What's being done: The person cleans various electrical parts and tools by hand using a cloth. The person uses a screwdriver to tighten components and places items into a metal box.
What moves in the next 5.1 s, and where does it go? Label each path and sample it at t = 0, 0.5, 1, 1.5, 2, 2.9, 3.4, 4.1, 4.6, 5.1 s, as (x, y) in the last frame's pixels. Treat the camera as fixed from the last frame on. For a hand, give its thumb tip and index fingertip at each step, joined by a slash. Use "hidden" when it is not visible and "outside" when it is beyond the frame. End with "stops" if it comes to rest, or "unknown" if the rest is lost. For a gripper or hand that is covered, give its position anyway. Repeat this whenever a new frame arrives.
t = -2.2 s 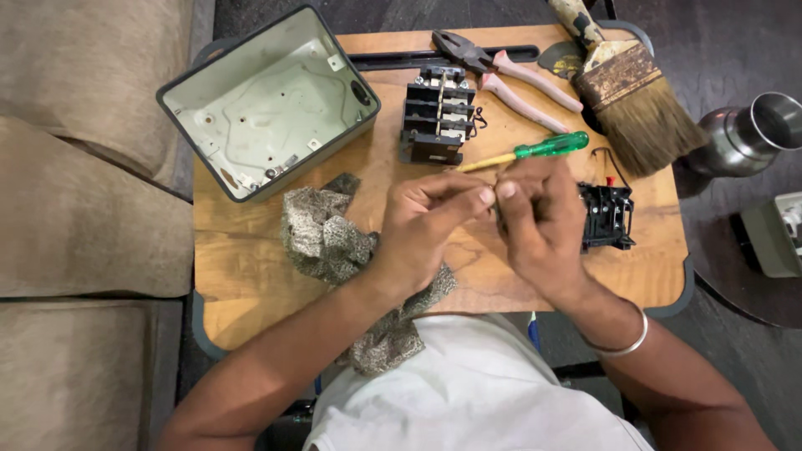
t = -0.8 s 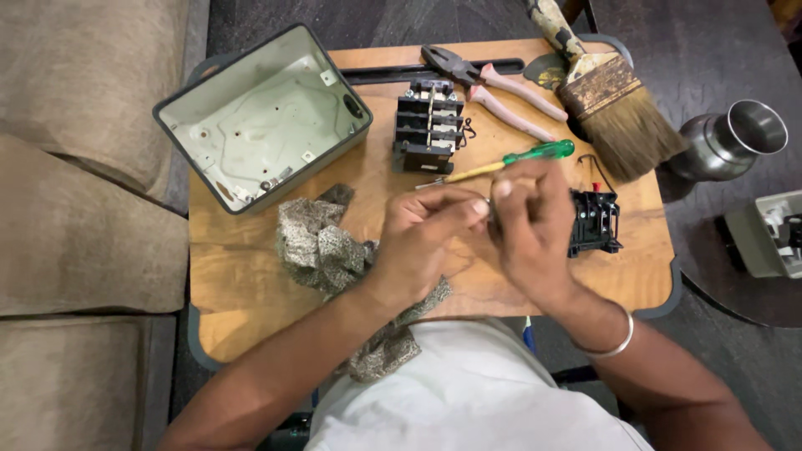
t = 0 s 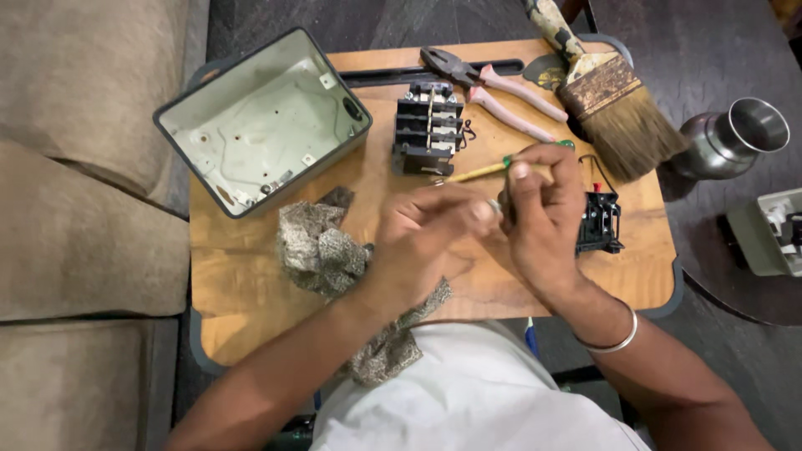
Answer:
small dark sandpaper piece: (506, 200) (514, 206) (517, 200) (488, 206) (507, 198) (482, 211) (500, 205) (509, 177) (485, 208) (470, 222)
small silver metal contact: (495, 208) (477, 189) (473, 188) (481, 191) (482, 186) (478, 186) (471, 184) (490, 205) (418, 150) (426, 176)
left hand: (478, 215)/(488, 212) (467, 199)/(478, 188) (461, 192)/(470, 186) (471, 196)/(480, 187) (471, 195)/(479, 190) (468, 193)/(480, 184) (461, 186)/(472, 185) (476, 213)/(486, 205) (409, 158)/(417, 154) (417, 182)/(423, 180)
right hand: (518, 165)/(520, 162) (470, 207)/(492, 180) (491, 200)/(488, 182) (498, 183)/(498, 168) (521, 174)/(519, 163) (499, 196)/(497, 184) (516, 178)/(514, 166) (523, 152)/(521, 142) (485, 222)/(485, 206) (485, 219)/(474, 205)

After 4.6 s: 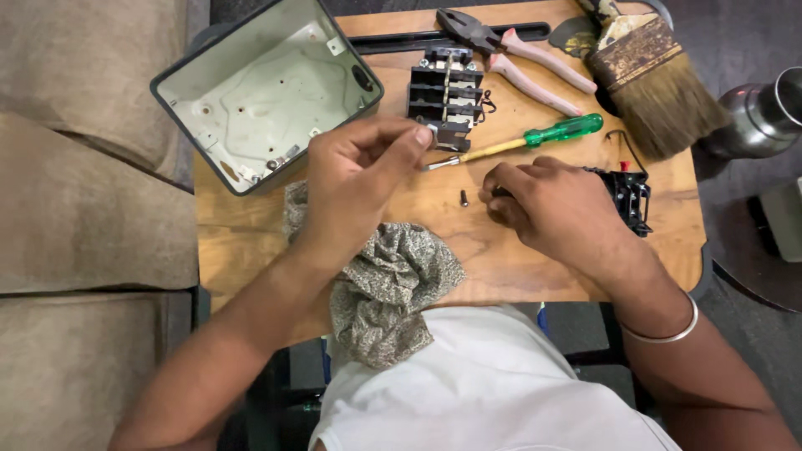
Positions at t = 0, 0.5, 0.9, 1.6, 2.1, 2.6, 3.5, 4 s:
small dark sandpaper piece: (499, 193) (483, 207) (494, 206) (515, 204) (504, 205) (506, 205) (501, 179) (470, 163)
small silver metal contact: (431, 132) (438, 159) hidden hidden hidden hidden hidden hidden
small dark screw: (464, 198) (464, 198) (464, 198) (476, 201) (480, 192) (472, 187) (463, 165) (458, 164)
left hand: (422, 139)/(429, 135) (429, 165)/(435, 163) (437, 199)/(434, 191) (424, 199)/(419, 192) (479, 202)/(478, 177) (469, 194)/(474, 176) (464, 179)/(456, 163) (454, 170)/(457, 160)
right hand: (498, 208)/(499, 191) (499, 204)/(488, 189) (455, 243)/(453, 221) (489, 211)/(487, 197) (489, 208)/(497, 197) (480, 196)/(517, 193) (504, 157)/(508, 147) (479, 147)/(487, 140)

